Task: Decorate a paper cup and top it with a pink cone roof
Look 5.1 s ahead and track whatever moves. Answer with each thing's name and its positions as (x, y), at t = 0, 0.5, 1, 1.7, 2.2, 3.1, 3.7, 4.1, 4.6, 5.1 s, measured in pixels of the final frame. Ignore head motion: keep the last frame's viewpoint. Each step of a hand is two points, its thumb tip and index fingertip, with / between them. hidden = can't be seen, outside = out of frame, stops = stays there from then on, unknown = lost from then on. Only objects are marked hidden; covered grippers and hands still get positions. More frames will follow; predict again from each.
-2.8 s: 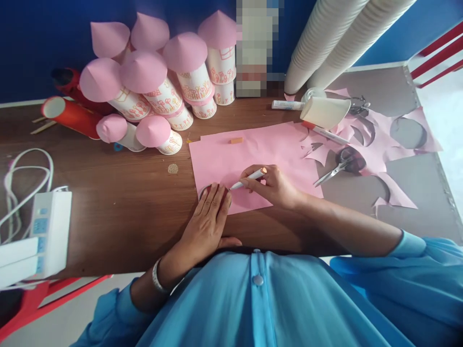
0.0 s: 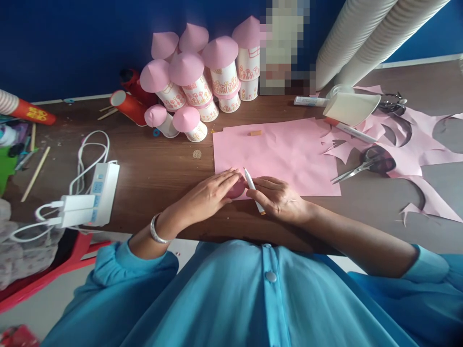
white marker pen: (252, 189) (255, 189) (225, 233) (211, 213) (210, 207) (213, 213) (227, 221) (236, 223) (246, 221) (296, 215)
thin roll of tape: (234, 185) (233, 187) (232, 191) (225, 198) (224, 199) (221, 199) (229, 193) (231, 192) (232, 190) (233, 189)
left hand: (231, 195)/(247, 173) (228, 187)/(237, 186) (226, 191)/(241, 182) (228, 193)/(237, 181) (230, 191)/(233, 182) (225, 192)/(233, 183) (223, 192)/(235, 184) (226, 193)/(236, 185) unknown
right hand: (254, 196)/(244, 195) (260, 197)/(244, 192) (228, 252)/(223, 243) (212, 223)/(215, 219) (211, 211)/(214, 210) (212, 218)/(216, 217) (230, 226)/(227, 226) (239, 225)/(235, 227) (250, 220)/(246, 224) (291, 217)/(283, 216)

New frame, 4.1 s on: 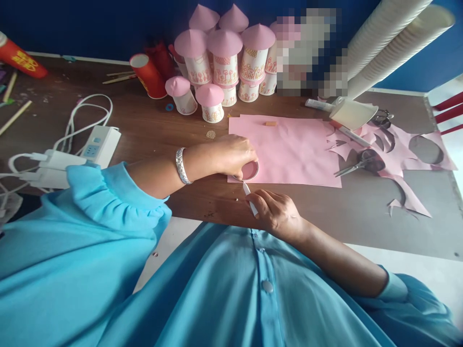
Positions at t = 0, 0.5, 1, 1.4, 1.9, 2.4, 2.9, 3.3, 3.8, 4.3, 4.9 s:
white marker pen: (250, 200) (262, 197) (325, 179) (327, 162) (342, 155) (335, 120) (321, 123) (315, 126) (310, 129) (305, 132) (304, 138)
orange marker cap: (271, 123) (271, 123) (271, 123) (271, 123) (271, 123) (271, 123) (271, 123) (271, 120) (278, 121) (284, 127) (290, 135)
thin roll of tape: (247, 169) (248, 168) (248, 167) (248, 163) (248, 120) (252, 120) (259, 114) (261, 110) (263, 105) (266, 100) (266, 100)
right hand: (254, 201)/(248, 203) (265, 196)/(260, 200) (314, 186)/(315, 176) (317, 173)/(312, 165) (327, 167)/(329, 151) (333, 134)/(333, 117) (323, 128)/(315, 128) (321, 129)/(312, 131) (315, 136)/(308, 132) (312, 139)/(305, 134) (313, 141)/(301, 143)

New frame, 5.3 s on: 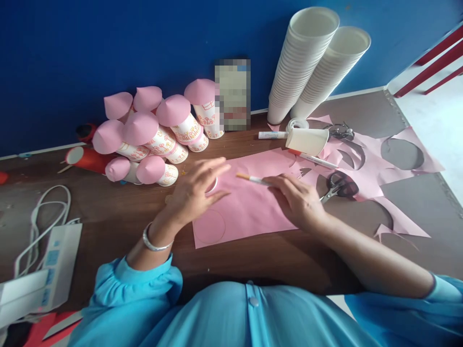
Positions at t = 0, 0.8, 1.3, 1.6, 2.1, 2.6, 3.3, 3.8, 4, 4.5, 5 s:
white marker pen: (258, 180) (279, 165) (297, 170) stops
orange marker cap: (242, 176) (264, 156) (278, 156) stops
thin roll of tape: (208, 183) (239, 163) (220, 166) (162, 205) (155, 209) stops
black-handled scissors: (335, 190) (335, 190) (335, 190) (335, 190) (332, 190) (324, 199) (310, 215) (300, 220) (291, 223) (296, 221) (294, 220)
left hand: (229, 191)/(231, 170) (241, 169)/(238, 152) (222, 177)/(218, 156) (169, 211)/(159, 194) (158, 218)/(148, 199) (163, 235)/(167, 232) (194, 221)/(189, 216) (196, 213)/(187, 206) (200, 211)/(191, 207) (202, 206)/(191, 195) (197, 186)/(191, 179)
right hand: (272, 186)/(263, 181) (292, 177)/(289, 178) (312, 175)/(310, 178) (297, 196)/(296, 192) (340, 202)/(332, 200) unknown

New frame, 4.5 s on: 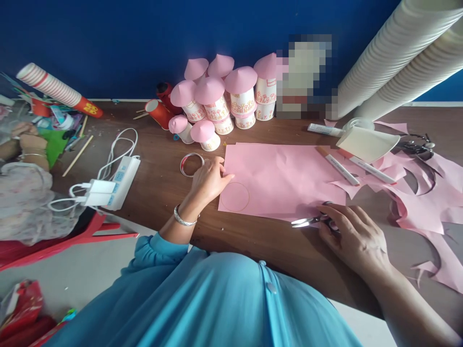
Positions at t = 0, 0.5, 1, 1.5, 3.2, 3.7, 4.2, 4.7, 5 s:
black-handled scissors: (318, 220) (324, 218) (325, 215) (336, 212) (373, 273) (322, 285) (292, 241) (293, 239) (298, 234)
pink paper sheet with traced circle: (281, 181) (282, 181) (283, 180) (280, 179) hidden (297, 166) (295, 173) (288, 166) (279, 163)
left hand: (231, 176)/(225, 164) (231, 159)/(228, 151) (236, 156)/(229, 155) (236, 155)/(236, 158) unknown
right hand: (320, 217)/(318, 207) (322, 217)/(319, 207) (322, 217)/(317, 203) (331, 216)/(325, 202) (374, 274)/(354, 256) (305, 283)/(284, 260) (289, 249)/(271, 240) (287, 245)/(267, 231) (283, 237)/(266, 224)

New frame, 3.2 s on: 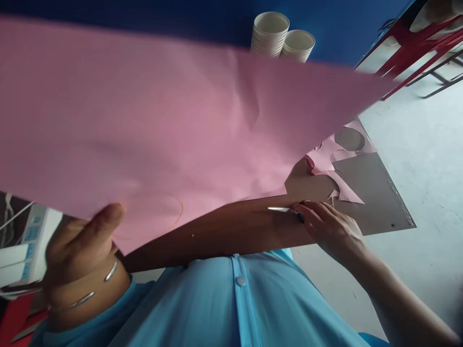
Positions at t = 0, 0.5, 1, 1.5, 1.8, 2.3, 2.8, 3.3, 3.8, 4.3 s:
black-handled scissors: (293, 210) (257, 227) (244, 215) (241, 211) (239, 206) stops
pink paper sheet with traced circle: hidden (236, 154) (239, 161) (233, 157) (224, 157) (226, 156) (226, 156) (226, 156) (226, 156) hidden
right hand: (310, 214)/(296, 208) (263, 243)/(250, 235) (246, 223)/(237, 224) (245, 221)/(231, 218) (240, 216)/(228, 213) (240, 214)/(230, 212) (239, 212)/(231, 213) stops

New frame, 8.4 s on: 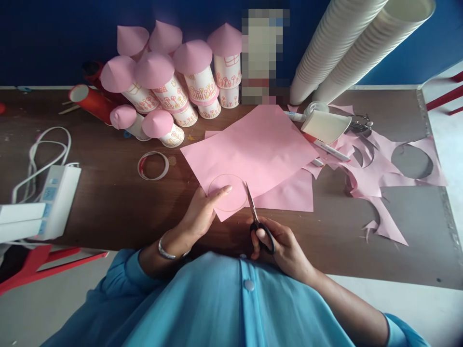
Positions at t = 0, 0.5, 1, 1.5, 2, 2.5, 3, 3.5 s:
black-handled scissors: (256, 221) (257, 224) (257, 223) (258, 222) (256, 220) (258, 219) (261, 222) (270, 235)
pink paper sheet with traced circle: (250, 157) (251, 158) (250, 158) (256, 162) (260, 168) (260, 165) (264, 168) (262, 169)
left hand: (235, 184)/(232, 183) (235, 187)/(234, 186) (236, 188)/(231, 197) (239, 192)/(237, 196) (238, 196)/(241, 190) (242, 197)/(245, 184) (245, 198)/(246, 186) (247, 199)/(247, 188)
right hand: (256, 227)/(245, 226) (257, 230)/(246, 229) (257, 230)/(246, 229) (258, 229)/(254, 236) (255, 226)/(253, 234) (257, 227)/(255, 235) (259, 230)/(261, 240) (273, 241)/(268, 253)

